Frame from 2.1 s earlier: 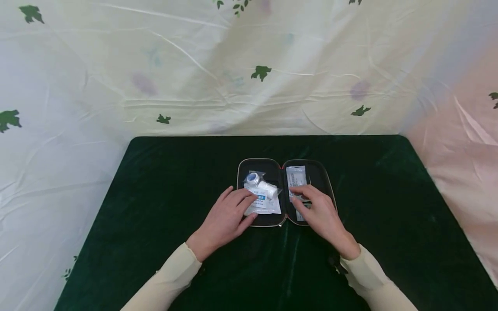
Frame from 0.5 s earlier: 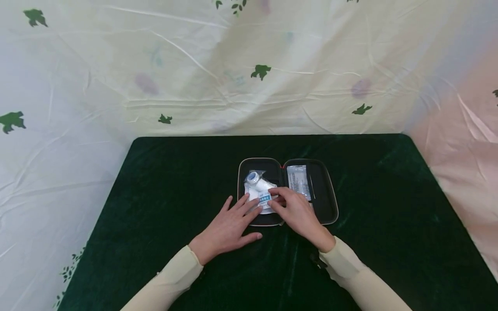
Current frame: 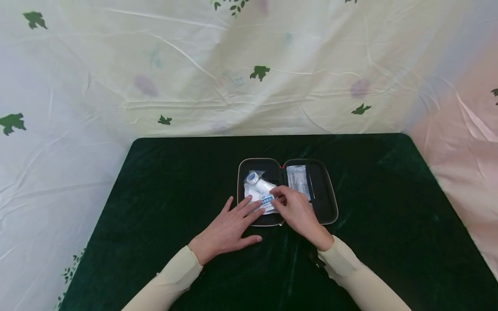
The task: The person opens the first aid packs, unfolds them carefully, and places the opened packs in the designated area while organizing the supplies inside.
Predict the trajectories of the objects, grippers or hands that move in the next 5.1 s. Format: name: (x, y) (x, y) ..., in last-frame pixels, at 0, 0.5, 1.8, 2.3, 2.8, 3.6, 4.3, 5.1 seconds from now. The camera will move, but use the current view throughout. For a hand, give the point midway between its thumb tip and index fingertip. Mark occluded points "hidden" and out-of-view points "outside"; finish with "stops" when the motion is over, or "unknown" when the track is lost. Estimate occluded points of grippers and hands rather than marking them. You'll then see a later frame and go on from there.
small white and blue wipe packet: (267, 201) (281, 199) (322, 201) (328, 204) (329, 206) (325, 208) (318, 210) (310, 211)
left hand: (264, 223) (269, 218) (285, 225) stops
right hand: (271, 197) (287, 195) (329, 198) (336, 201) (335, 203) (329, 204) (323, 206) (319, 205)

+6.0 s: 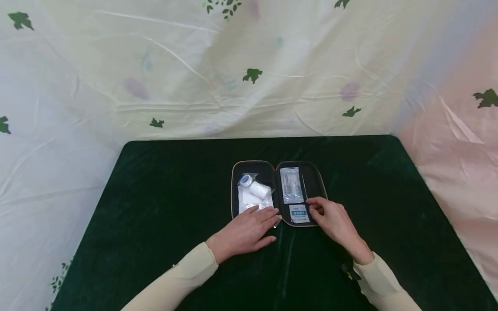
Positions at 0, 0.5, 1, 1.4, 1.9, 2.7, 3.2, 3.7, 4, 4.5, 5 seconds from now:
wrapped white gauze roll: (260, 190) (260, 190) (260, 190) (260, 190) (261, 192) (268, 191) (297, 196) (302, 201) (303, 201) (299, 200) (303, 201)
wrapped tape roll with blue core: (246, 181) (246, 181) (246, 181) (246, 181) (247, 184) (251, 183) (276, 181) (287, 185) (288, 185) (285, 180) (285, 180)
left hand: (278, 230) (282, 230) (278, 227) (255, 200) (250, 183) (255, 184) (279, 181) (289, 186) (288, 186) (258, 189) (245, 190)
right hand: (309, 206) (311, 203) (308, 196) (287, 189) (264, 190) (270, 192) (299, 197) (304, 202) (304, 201) (291, 195) (266, 201)

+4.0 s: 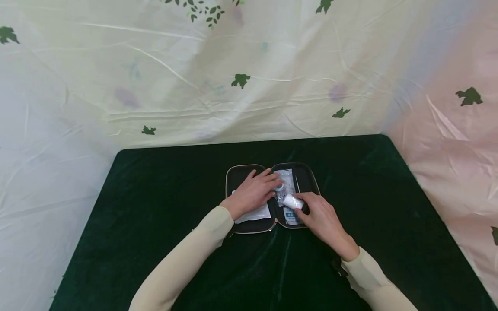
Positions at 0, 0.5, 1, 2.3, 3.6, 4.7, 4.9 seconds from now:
large flat white dressing packet: (254, 212) (254, 212) (246, 203) (245, 195) (248, 184) stops
left hand: (279, 188) (250, 192) (237, 193) (235, 184) (236, 189) (248, 214) (251, 215)
right hand: (296, 203) (282, 197) (258, 204) (247, 207) (242, 201) (287, 196) (288, 197)

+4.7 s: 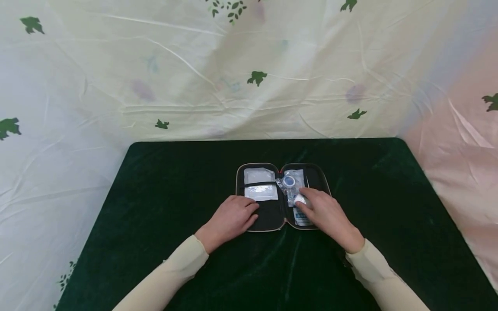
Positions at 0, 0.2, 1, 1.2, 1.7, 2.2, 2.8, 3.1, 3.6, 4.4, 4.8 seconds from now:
wrapped white gauze roll: (301, 200) (302, 201) (287, 190) (281, 187) (273, 186) (268, 192) (267, 198) (268, 202) (268, 210) (268, 216) (268, 216)
left hand: (259, 213) (262, 213) (266, 207) (266, 206) (265, 205) (265, 203) (265, 203) (265, 203) (266, 202) (257, 216) (252, 219)
right hand: (299, 196) (299, 197) (287, 184) (283, 180) (273, 181) (266, 188) (266, 192) (266, 195) (267, 199) (266, 216) (265, 219)

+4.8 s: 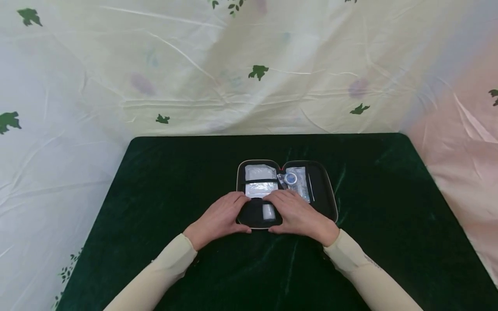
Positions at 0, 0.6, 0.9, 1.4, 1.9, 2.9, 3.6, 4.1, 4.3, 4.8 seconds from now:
wrapped tape roll with blue core: (290, 178) (290, 178) (291, 179) (292, 178) (292, 178) (277, 179) (262, 185) (254, 194) (253, 197) (252, 209)
right hand: (266, 215) (270, 204) (289, 179) (297, 171) (292, 176) (276, 174) (260, 182) (254, 193) (253, 195) (251, 199)

